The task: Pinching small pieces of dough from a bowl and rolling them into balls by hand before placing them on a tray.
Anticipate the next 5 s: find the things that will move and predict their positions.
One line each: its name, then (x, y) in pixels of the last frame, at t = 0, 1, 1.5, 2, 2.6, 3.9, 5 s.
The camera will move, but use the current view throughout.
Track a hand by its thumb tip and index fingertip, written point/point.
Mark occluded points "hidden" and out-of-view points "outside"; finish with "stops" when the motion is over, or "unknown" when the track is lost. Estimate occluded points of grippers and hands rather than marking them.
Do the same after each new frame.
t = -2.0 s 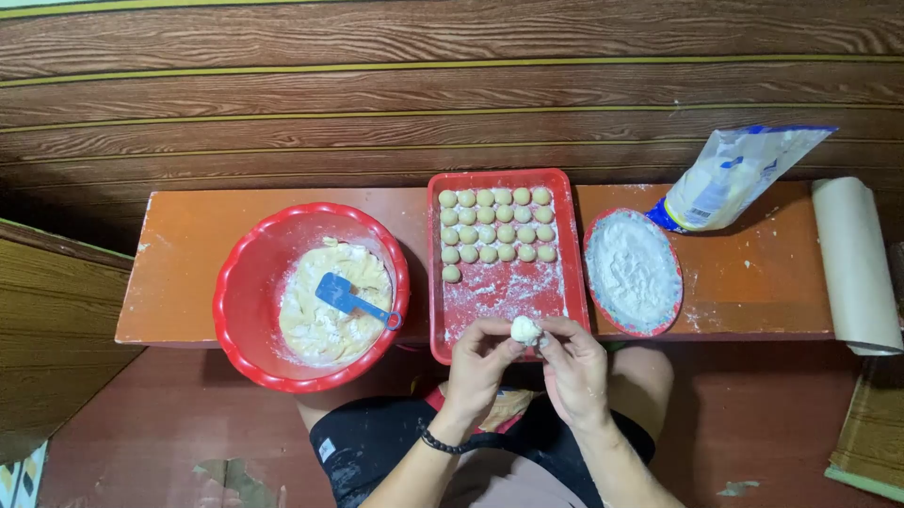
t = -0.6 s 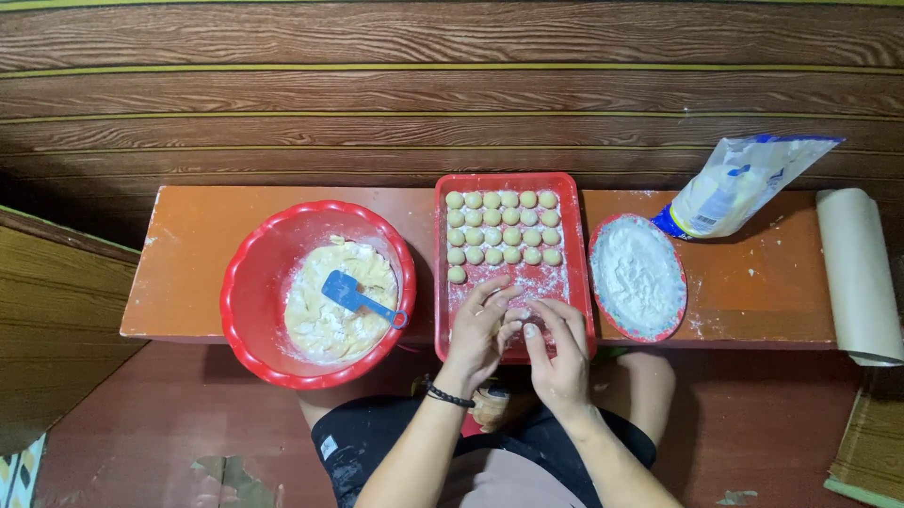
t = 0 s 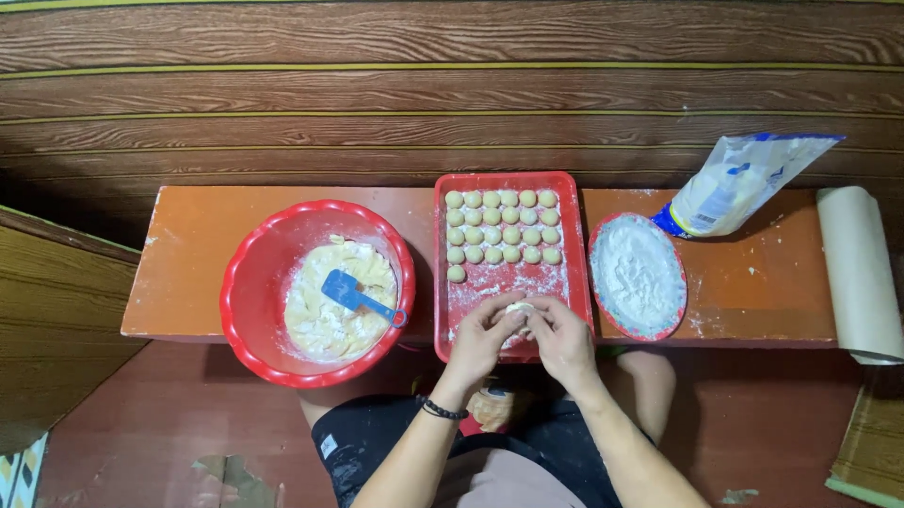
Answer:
small piece of pale dough: (518, 313) (518, 330) (514, 330) (519, 329) (535, 304) (545, 333) (464, 333)
left hand: (521, 316)/(518, 291) (511, 320)/(510, 316) (510, 329)/(507, 319) (507, 334)/(504, 317) (478, 308)/(479, 291) (448, 328)/(455, 307) (440, 318)/(444, 301)
right hand: (532, 316)/(522, 303) (518, 312)/(502, 300) (524, 329)/(515, 312) (533, 326)/(524, 317) (551, 302)/(545, 288) (561, 348)/(544, 320) (479, 343)/(463, 343)

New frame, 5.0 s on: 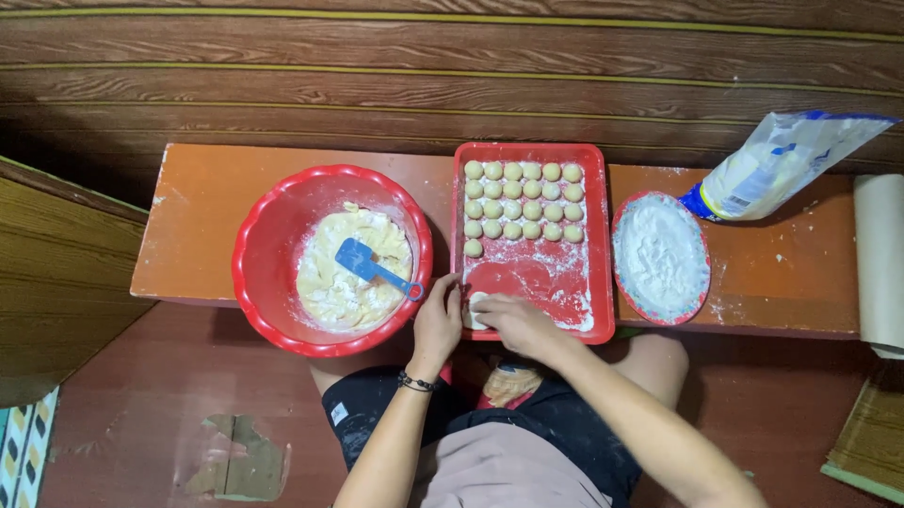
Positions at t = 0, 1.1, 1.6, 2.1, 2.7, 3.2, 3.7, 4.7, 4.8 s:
small piece of pale dough: (479, 310) (538, 296) (548, 290) (530, 295) (533, 296) stops
left hand: (457, 294)/(461, 277) (529, 297)/(528, 263) (545, 299)/(544, 298) (537, 313)/(535, 304) (546, 310)/(541, 310) (535, 307)/(534, 300) (532, 307)/(534, 301) (530, 314)/(524, 301) (527, 309)/(521, 297)
right hand: (494, 321)/(478, 320) (544, 311)/(542, 289) (566, 275)/(560, 244) (539, 289)/(526, 290) (529, 279)/(521, 288) (536, 266)/(523, 263) (543, 264)/(534, 276) (558, 271)/(548, 249) (548, 283)/(543, 248)

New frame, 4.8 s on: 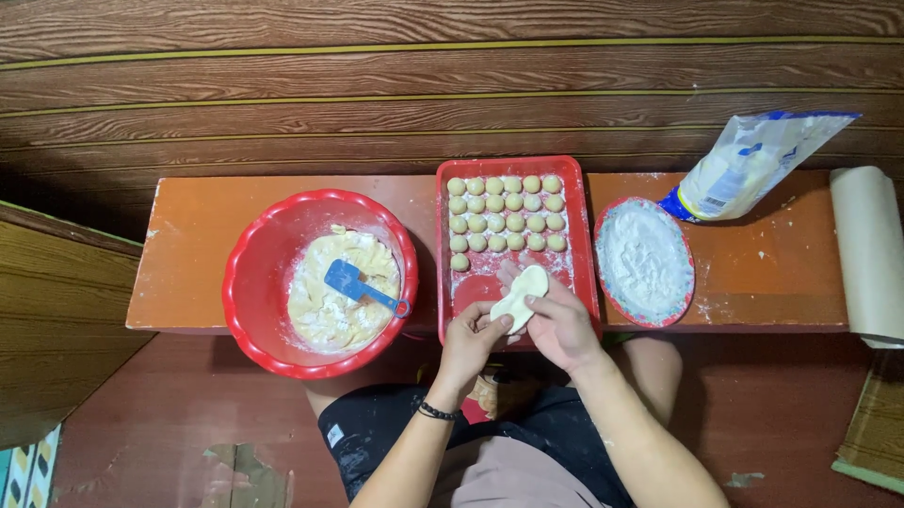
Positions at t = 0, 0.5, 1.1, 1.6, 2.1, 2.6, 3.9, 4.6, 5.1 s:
small piece of pale dough: (520, 299) (525, 302) (526, 303) (533, 302) (523, 322) (507, 334) (503, 328) (510, 325) (513, 325)
left hand: (511, 318)/(506, 307) (497, 310)/(505, 314) (506, 318)/(504, 309) (531, 334)/(526, 311) (539, 304)/(543, 302) (502, 283)/(516, 302) (501, 298)/(504, 298) stops
right hand: (527, 290)/(522, 257) (536, 277)/(524, 258) (551, 270)/(535, 255) (539, 279)/(522, 262) (523, 280)/(506, 266) (512, 306)/(510, 293) stops

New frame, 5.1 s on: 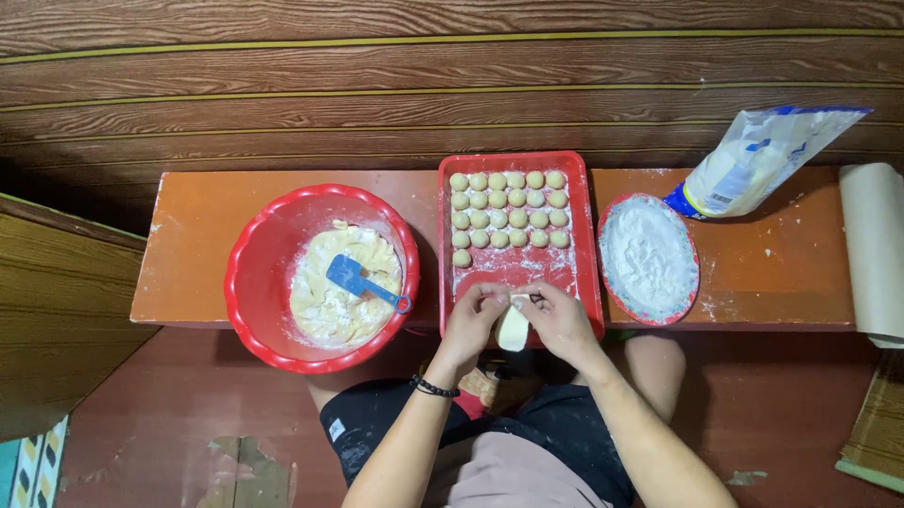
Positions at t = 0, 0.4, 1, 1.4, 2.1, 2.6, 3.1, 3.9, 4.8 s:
small piece of pale dough: (514, 323) (515, 321) (515, 315) (513, 304) (520, 304) (515, 291) (520, 287) (528, 293) (527, 302)
left hand: (505, 298)/(507, 292) (507, 299)/(505, 291) (499, 293)/(504, 294) (506, 297)/(502, 285) (508, 306)/(505, 299) (523, 309)/(509, 296) (520, 309)/(523, 310) (524, 312)/(526, 316) (526, 321)/(530, 315)
right hand: (516, 306)/(513, 293) (514, 300)/(512, 292) (520, 304)/(515, 291) (517, 298)/(515, 285) (516, 310)/(510, 288) (513, 298)/(512, 280) (514, 290)/(504, 281) (525, 276)/(510, 283) (531, 273)/(513, 273)

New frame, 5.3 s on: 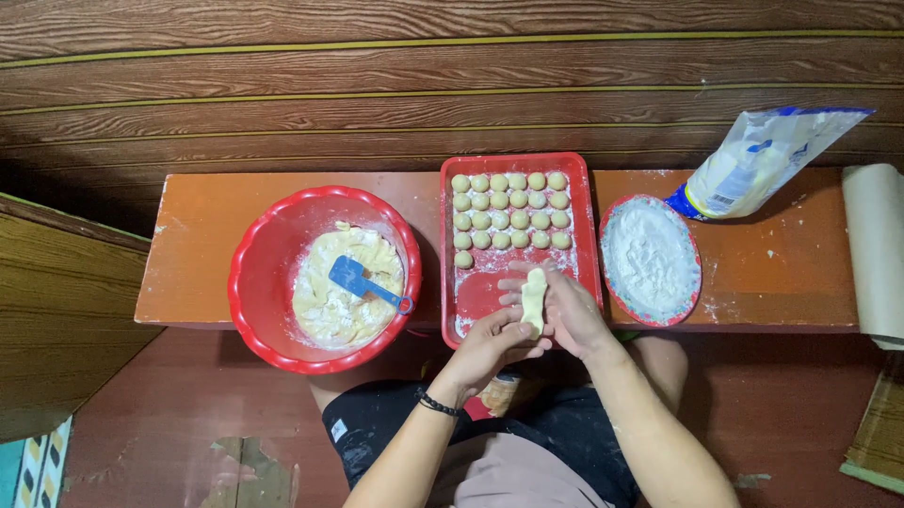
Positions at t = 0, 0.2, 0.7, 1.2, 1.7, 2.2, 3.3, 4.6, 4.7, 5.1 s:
small piece of pale dough: (533, 302) (531, 305) (529, 308) (522, 306) (516, 315) (518, 321) (514, 315) (511, 298) stops
left hand: (531, 323)/(538, 316) (523, 314)/(533, 314) (523, 313)/(532, 316) (521, 300)/(530, 306) (507, 294)/(520, 307) (507, 291)/(522, 305) (505, 298)/(510, 306) (492, 292)/(506, 287) (494, 293)/(499, 284) (498, 296)/(496, 286)
right hand: (550, 258)/(516, 261) (542, 268)/(516, 271) (535, 277)/(514, 270) (528, 287)/(510, 262) (515, 312)/(503, 286) (513, 309)/(508, 295) (521, 316)/(512, 300) (527, 306)/(524, 290) (526, 304)/(523, 289) (528, 297)/(527, 285)

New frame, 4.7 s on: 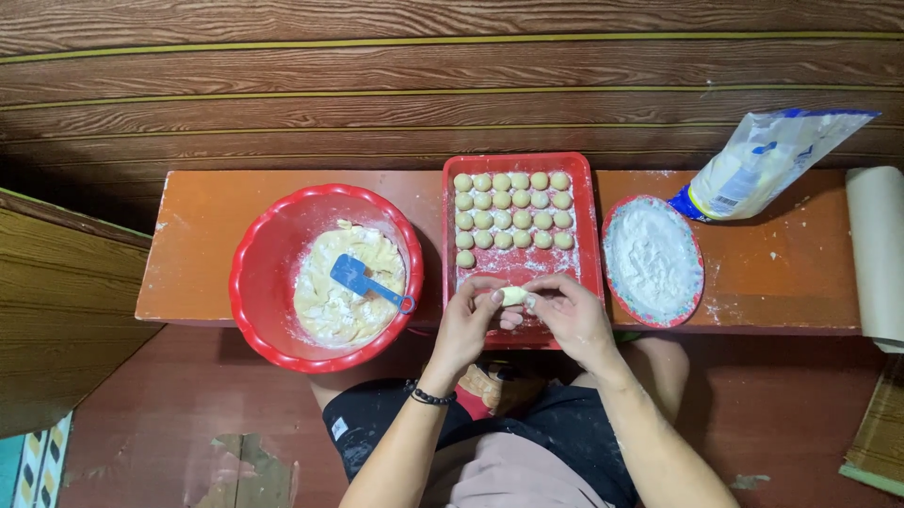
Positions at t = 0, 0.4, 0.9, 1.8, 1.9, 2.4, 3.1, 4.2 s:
left hand: (497, 292)/(502, 282) (501, 295)/(499, 285) (497, 293)/(495, 281) (520, 310)/(503, 302) (508, 315)/(495, 284) (523, 311)/(506, 286) (522, 312)/(508, 292) (512, 299)/(511, 303)

